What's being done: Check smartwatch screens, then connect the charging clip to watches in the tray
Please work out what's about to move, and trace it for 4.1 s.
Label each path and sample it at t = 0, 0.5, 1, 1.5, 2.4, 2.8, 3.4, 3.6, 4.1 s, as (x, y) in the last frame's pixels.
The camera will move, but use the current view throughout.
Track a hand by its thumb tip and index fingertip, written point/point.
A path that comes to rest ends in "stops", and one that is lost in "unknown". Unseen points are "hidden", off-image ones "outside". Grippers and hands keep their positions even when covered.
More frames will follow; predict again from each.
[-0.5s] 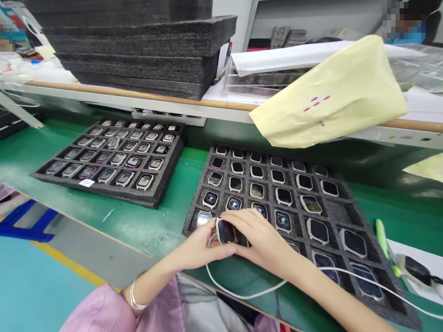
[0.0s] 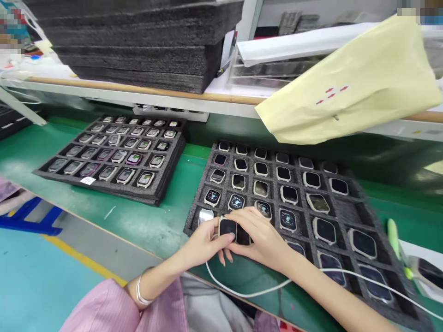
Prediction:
black charging clip with white cable: (221, 232) (222, 237) (222, 239) (222, 241) (231, 237) (242, 235) (241, 245) (241, 249) (240, 252)
square silver smartwatch: (228, 230) (228, 235) (227, 238) (228, 240) (238, 229) stops
square silver smartwatch: hidden hidden hidden hidden (258, 243) (252, 240) (248, 244) (248, 248) (248, 251)
left hand: (239, 234)/(234, 232) (239, 239)/(235, 235) (238, 241)/(234, 237) (238, 243)/(233, 240) (244, 257)/(240, 245) (260, 254)/(256, 238) (260, 249)/(253, 248) (259, 251)/(253, 247) (256, 257)/(255, 259)
right hand: (227, 237)/(224, 220) (225, 247)/(225, 226) (225, 249)/(225, 228) (225, 251)/(225, 230) (262, 254)/(258, 235) (257, 250)/(250, 231) (249, 256)/(247, 235) (248, 260)/(246, 235) (260, 262)/(248, 238)

